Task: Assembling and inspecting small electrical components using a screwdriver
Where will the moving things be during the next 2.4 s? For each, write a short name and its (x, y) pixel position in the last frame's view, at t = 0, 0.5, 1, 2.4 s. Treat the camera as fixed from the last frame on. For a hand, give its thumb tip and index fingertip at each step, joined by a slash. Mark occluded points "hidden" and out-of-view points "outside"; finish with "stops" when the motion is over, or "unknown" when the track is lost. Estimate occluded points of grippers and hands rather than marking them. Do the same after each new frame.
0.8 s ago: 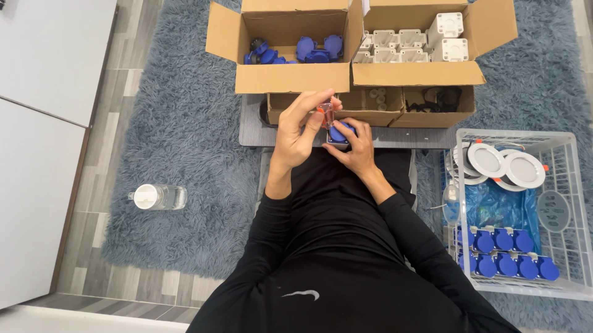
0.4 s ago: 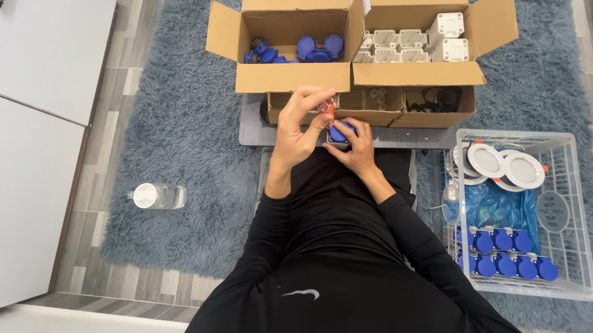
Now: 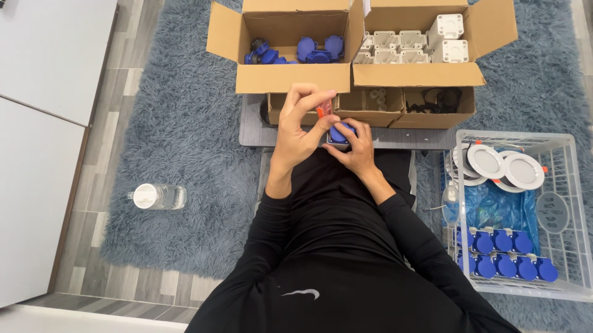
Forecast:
left hand: (338, 118)/(335, 89) (336, 121)/(335, 89) (332, 118)/(345, 95) (334, 124)/(343, 99)

